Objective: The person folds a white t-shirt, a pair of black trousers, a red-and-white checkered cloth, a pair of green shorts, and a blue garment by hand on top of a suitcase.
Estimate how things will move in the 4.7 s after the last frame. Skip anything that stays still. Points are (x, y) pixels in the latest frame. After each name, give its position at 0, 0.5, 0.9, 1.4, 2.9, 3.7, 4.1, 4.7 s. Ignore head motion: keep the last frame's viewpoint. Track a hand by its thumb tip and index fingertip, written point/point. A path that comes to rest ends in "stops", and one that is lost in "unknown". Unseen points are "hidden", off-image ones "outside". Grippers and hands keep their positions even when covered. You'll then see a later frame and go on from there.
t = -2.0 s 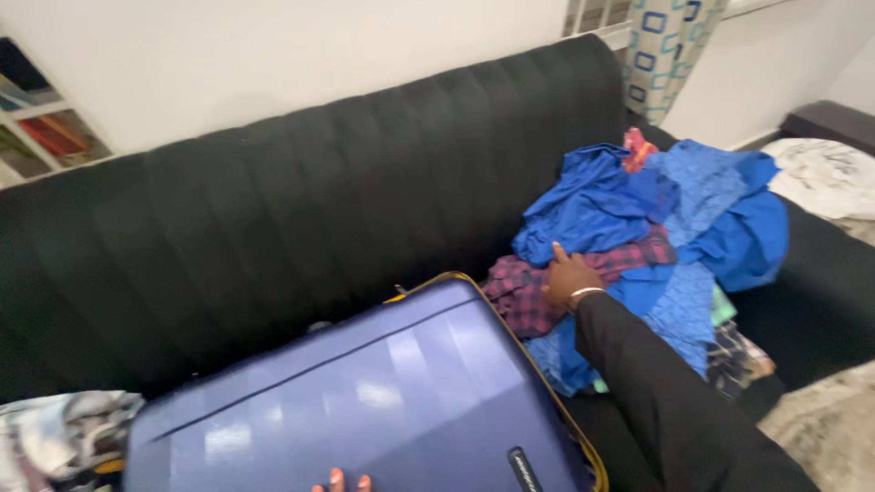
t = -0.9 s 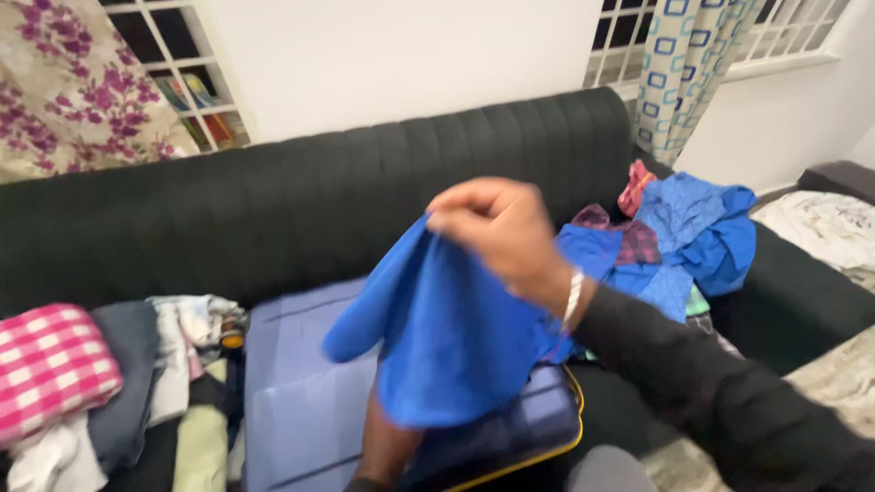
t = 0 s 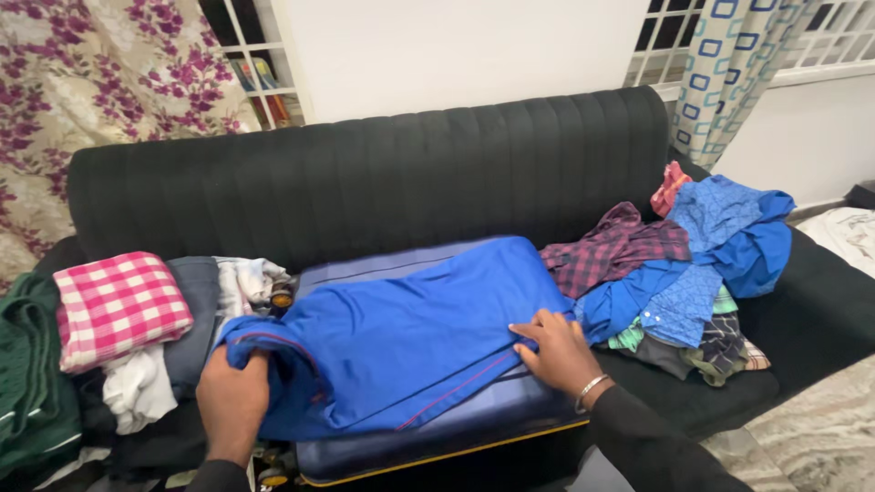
blue track pants: (403, 339) (379, 297) (387, 282) (428, 324) (417, 301) (431, 311) (428, 321) (429, 325)
left hand: (259, 341)/(250, 353) (151, 226)/(142, 236) (176, 182)/(173, 186) (249, 394)/(249, 371) (418, 330)/(423, 313) (293, 392)/(306, 358) (341, 427)/(342, 379) (363, 411)/(360, 381)
right hand: (517, 351)/(516, 331) (572, 229)/(588, 205) (640, 175)/(628, 173) (629, 282)/(614, 266) (519, 334)/(507, 314) (544, 323)/(538, 306) (558, 326)/(551, 313) (544, 326)/(541, 313)

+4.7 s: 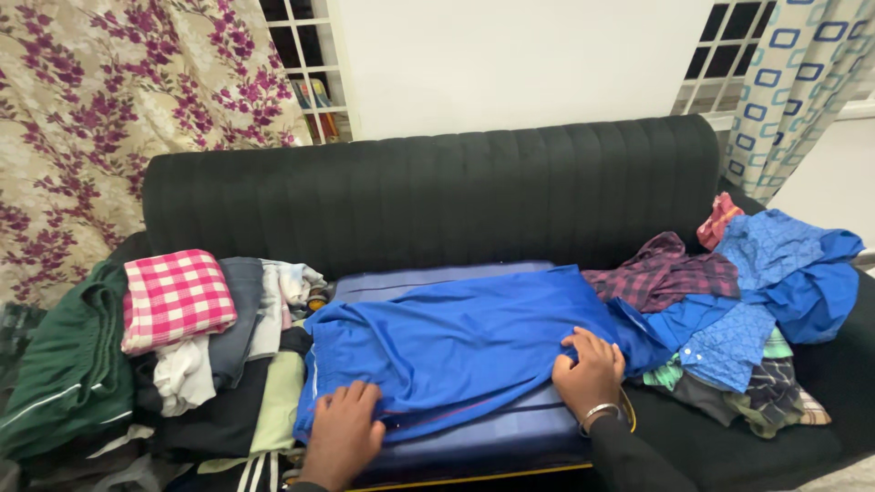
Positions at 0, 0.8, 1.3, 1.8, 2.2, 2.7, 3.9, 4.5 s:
blue track pants: (451, 344) (454, 351) (456, 350) (459, 350) stops
left hand: (380, 424)/(379, 394) (388, 412)/(365, 388) (424, 388)/(393, 337) (421, 369)/(392, 330) (358, 341)/(331, 349) (323, 316)/(313, 325) (332, 304)/(327, 301) (363, 382)/(319, 374)
right hand: (569, 357)/(567, 343) (567, 354)/(572, 342) (572, 366)/(577, 344) (482, 363)/(495, 319) (494, 359)/(502, 335) (496, 360)/(500, 342) (486, 372)/(492, 353) (483, 376)/(490, 358)

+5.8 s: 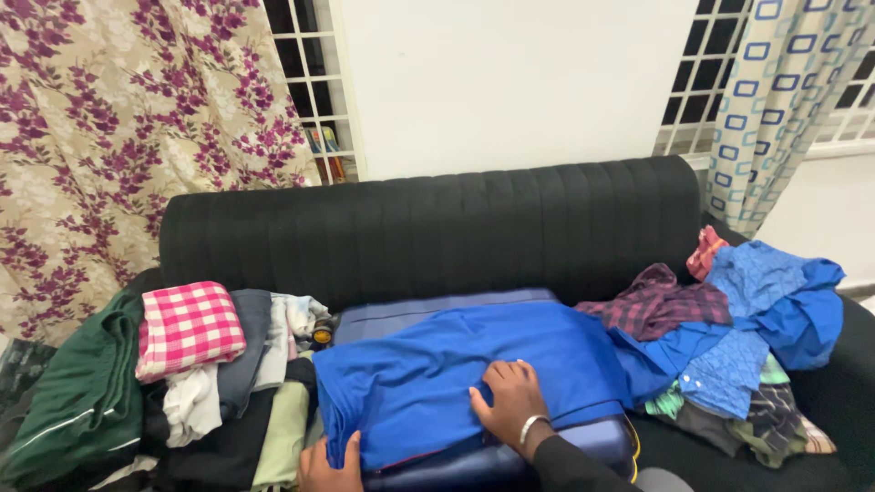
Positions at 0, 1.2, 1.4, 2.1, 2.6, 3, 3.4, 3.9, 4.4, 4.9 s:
blue track pants: (468, 376) (503, 369) (499, 363) (503, 371) (494, 371) stops
left hand: (358, 437)/(331, 438) (412, 417)/(391, 410) (413, 426)/(397, 418) (423, 436)/(391, 424) (428, 434)/(399, 400) (439, 387)/(410, 348) (480, 406)/(462, 368) (433, 454)/(416, 436) (430, 458)/(389, 443) (425, 402)/(427, 388)
right hand: (473, 396)/(485, 383) (417, 407)/(426, 379) (427, 416)/(434, 395) (456, 364)/(468, 344) (419, 398)/(428, 362) (422, 398)/(425, 378) (481, 354)/(475, 358) (482, 395)/(485, 373) (485, 393)/(486, 374) (439, 407)/(442, 385)

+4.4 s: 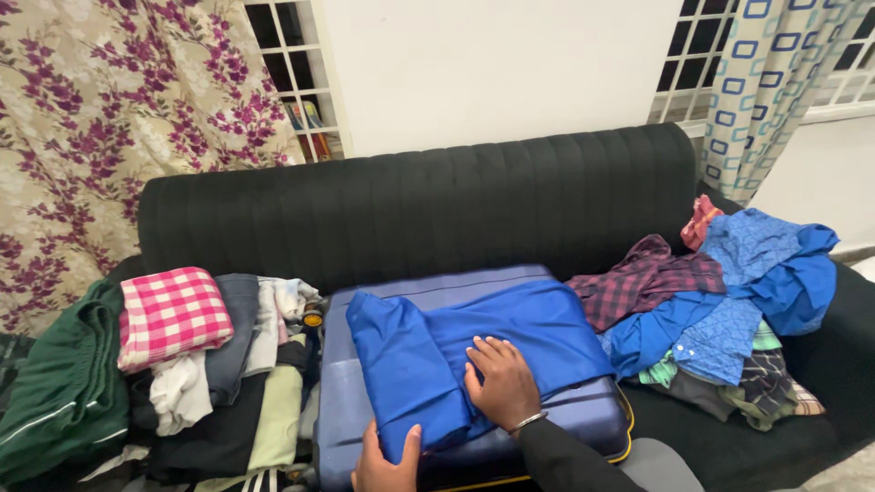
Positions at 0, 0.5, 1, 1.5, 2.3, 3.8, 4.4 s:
blue track pants: (472, 355) (476, 352) (479, 346) (470, 353) (461, 354) (405, 378) (319, 330)
left hand: (415, 433)/(374, 419) (405, 379)/(407, 366) (448, 383)/(453, 378) (451, 374)/(426, 339) (457, 387)/(427, 344) (389, 365)/(382, 371) (311, 317)/(288, 303)
right hand: (468, 368)/(470, 349) (422, 383)/(425, 361) (421, 401)/(421, 378) (537, 339)/(567, 314) (522, 306)/(535, 308) (417, 355)/(413, 337) (458, 344)/(458, 354)

